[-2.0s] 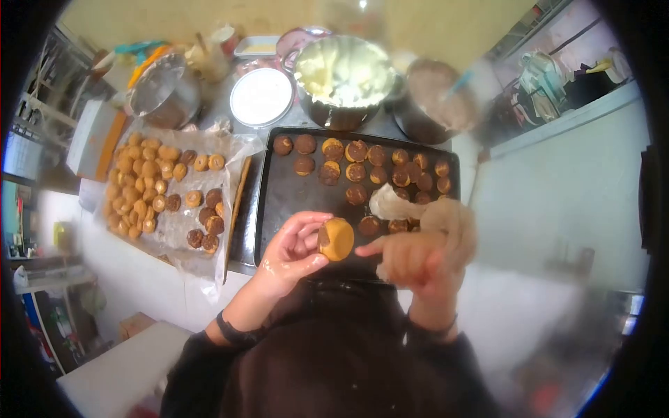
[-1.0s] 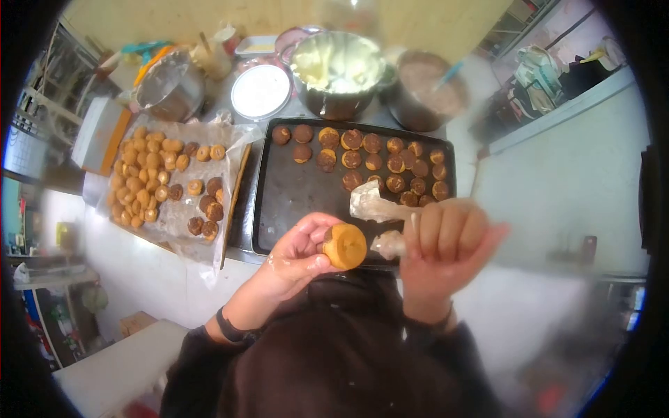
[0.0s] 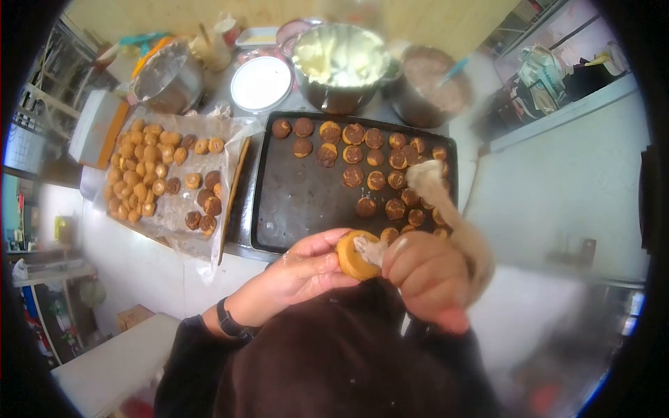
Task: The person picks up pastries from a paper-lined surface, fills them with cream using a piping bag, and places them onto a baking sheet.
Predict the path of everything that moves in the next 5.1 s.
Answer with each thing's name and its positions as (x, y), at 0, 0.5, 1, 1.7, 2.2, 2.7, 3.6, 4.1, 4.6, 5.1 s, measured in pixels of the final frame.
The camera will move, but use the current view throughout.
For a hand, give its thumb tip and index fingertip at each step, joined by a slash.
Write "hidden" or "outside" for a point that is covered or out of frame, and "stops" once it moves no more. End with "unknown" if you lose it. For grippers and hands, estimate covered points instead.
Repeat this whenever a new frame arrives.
piping bag of chocolate cream: (444, 261) (449, 321) (440, 239) (400, 224) (414, 231) (408, 236) (427, 192) (467, 131) (468, 181) (471, 227)
chocolate-topped cream puff: (359, 255) (355, 270) (342, 251) (334, 249) (340, 259) (342, 238) (338, 214) (333, 198) (397, 116) (429, 84)
left hand: (333, 255)/(360, 231) (327, 254)/(364, 247) (311, 250)/(347, 224) (306, 250)/(342, 221) (304, 255)/(346, 228) (326, 255)/(334, 214) (336, 244)/(319, 195) (333, 222)/(316, 182) (401, 129)/(394, 104) (427, 95)/(427, 76)
right hand: (468, 332)/(431, 300) (377, 374)/(403, 354) (522, 244)/(462, 245) (392, 222)/(394, 222) (385, 241)/(412, 225) (375, 246)/(399, 239) (423, 184)/(431, 178) (441, 104)/(446, 98) (438, 151)/(442, 143) (449, 203)/(457, 195)

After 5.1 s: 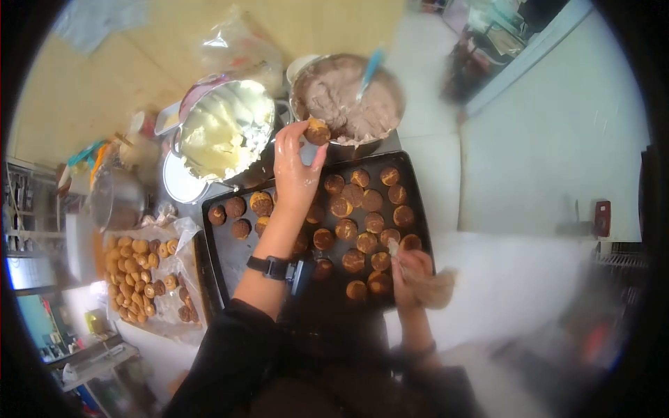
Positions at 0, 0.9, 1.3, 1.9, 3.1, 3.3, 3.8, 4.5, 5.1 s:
piping bag of chocolate cream: (426, 285) (419, 282) (419, 287) (325, 411) outside (296, 414) (228, 383) (233, 382) (332, 309)
chocolate-topped cream puff: (317, 132) (320, 140) (315, 176) (293, 363) (235, 374) (200, 332) (198, 347) (200, 346) (169, 307)
left hand: (321, 144)/(306, 125) (324, 154)/(313, 133) (321, 187)/(306, 165) (282, 380)/(279, 342) (219, 385)/(232, 355) (190, 342)/(200, 321) (202, 362)/(186, 336) (212, 359)/(183, 342) (174, 307)/(163, 305)
right hand: (395, 261)/(401, 252) (384, 261)/(392, 254) (385, 267)/(391, 260) outside outside outside/(294, 405) (209, 383)/(217, 377) (232, 367)/(238, 378) (305, 291)/(314, 294)

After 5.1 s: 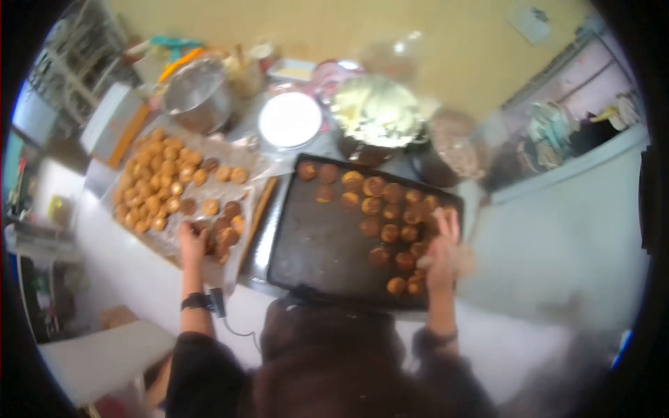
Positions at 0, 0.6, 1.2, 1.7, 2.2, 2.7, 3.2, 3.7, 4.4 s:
piping bag of chocolate cream: (452, 259) (457, 192) (384, 252) (378, 287) (365, 293) (377, 300) (391, 271) (390, 267) (374, 257)
left hand: (205, 232)/(193, 224) (202, 233)/(188, 227) (381, 284)/(381, 230) (401, 260)/(386, 279) (388, 274)/(381, 286) (398, 282)/(389, 296) (391, 249)/(405, 235) (388, 238)/(395, 228) (368, 230)/(380, 224)
right hand: (443, 239)/(432, 250) (436, 176)/(440, 177) (357, 251)/(362, 232) (429, 202)/(405, 226) (455, 180)/(455, 204) (469, 176)/(470, 197) (379, 294)/(398, 256) (398, 287)/(395, 264) (450, 210)/(462, 192)

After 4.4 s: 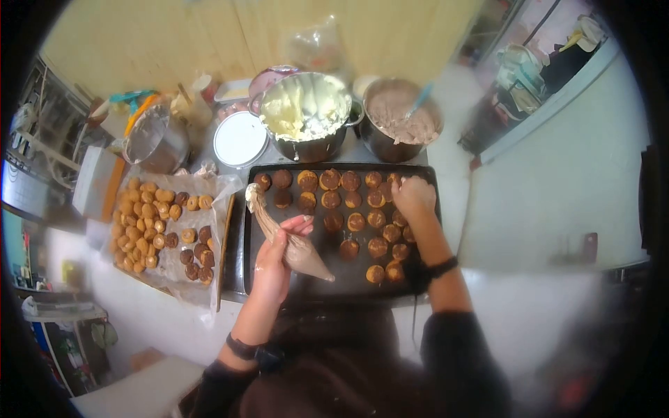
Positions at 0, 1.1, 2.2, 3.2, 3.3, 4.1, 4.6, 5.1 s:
piping bag of chocolate cream: (299, 253) (383, 255) (383, 272) (373, 285) (373, 285) (387, 280) (397, 297) (396, 289)
chocolate-topped cream puff: (332, 220) (332, 220) (323, 263) (319, 275) (319, 276) (333, 286) (333, 295) (332, 296)
left hand: (282, 228)/(301, 219) (316, 247)/(312, 226) (315, 280)/(322, 236) (310, 293)/(317, 247) (309, 294)/(317, 248) (320, 298)/(334, 262) (319, 309)/(340, 270) (317, 310)/(338, 270)
right hand: (402, 184)/(413, 161) (431, 231)/(419, 245) (464, 252)/(430, 280) (468, 277)/(428, 291) (469, 275)/(429, 290) (366, 274)/(383, 253) (447, 291)/(401, 310) (452, 280)/(407, 303)

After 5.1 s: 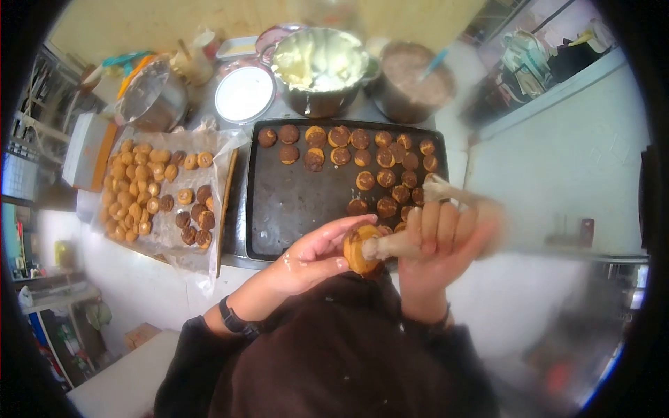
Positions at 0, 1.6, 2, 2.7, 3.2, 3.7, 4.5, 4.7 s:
piping bag of chocolate cream: (444, 234) (414, 67) (434, 94) (492, 257) (480, 249) (475, 249) (459, 264) (455, 267)
chocolate-topped cream puff: (363, 249) (233, 218) (181, 211) (196, 204) stops
chocolate-topped cream puff: (315, 159) (315, 159) (315, 159) (315, 159) (322, 163) (321, 167) (350, 260) (348, 260)
left hand: (351, 263)/(371, 218) (221, 223)/(227, 207) (185, 218)/(172, 206) (317, 167)/(313, 146) (324, 170)/(314, 157) (325, 173)/(316, 157) (340, 284)/(356, 232) (337, 287)/(353, 233)
right hand: (500, 224)/(456, 249) (383, 65)/(398, 72) (431, 82)/(402, 88) (541, 266)/(507, 277) (520, 253)/(484, 273) (508, 250)/(473, 272) (494, 290)/(433, 302) (490, 288)/(428, 302)

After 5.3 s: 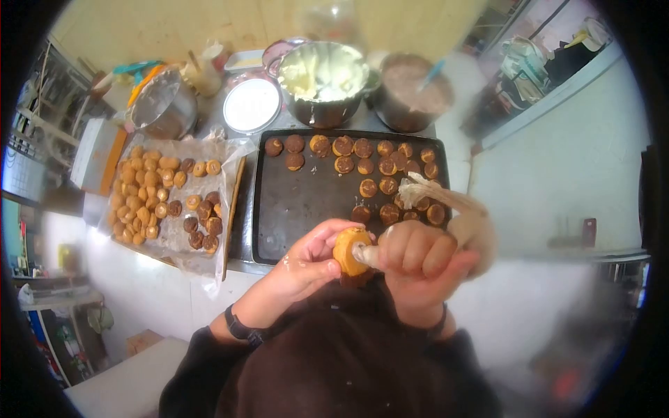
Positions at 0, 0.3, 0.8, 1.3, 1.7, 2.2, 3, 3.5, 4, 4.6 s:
piping bag of chocolate cream: (447, 242) (446, 239) (447, 233) (469, 202) (411, 187) (392, 208) (387, 217) (462, 143) (447, 138) (396, 204)
chocolate-topped cream puff: (353, 252) (356, 251) (358, 248) (355, 228) (342, 215) (330, 211) (328, 206) (248, 198) (196, 228) (195, 234)
left hand: (339, 267)/(359, 225) (341, 262)/(363, 225) (344, 256)/(364, 221) (344, 233)/(359, 199) (339, 229)/(332, 170) (324, 228)/(317, 174) (327, 224)/(309, 177) (251, 203)/(237, 181) (198, 229)/(190, 221) (202, 238)/(188, 224)
right hand: (487, 259)/(428, 276) (484, 265)/(425, 273) (487, 251)/(429, 264) (519, 218)/(472, 225) (395, 187)/(360, 200) (395, 213)/(374, 239) (407, 205)/(387, 236) (451, 126)/(443, 116) (424, 131)/(435, 114) (370, 197)/(373, 181)

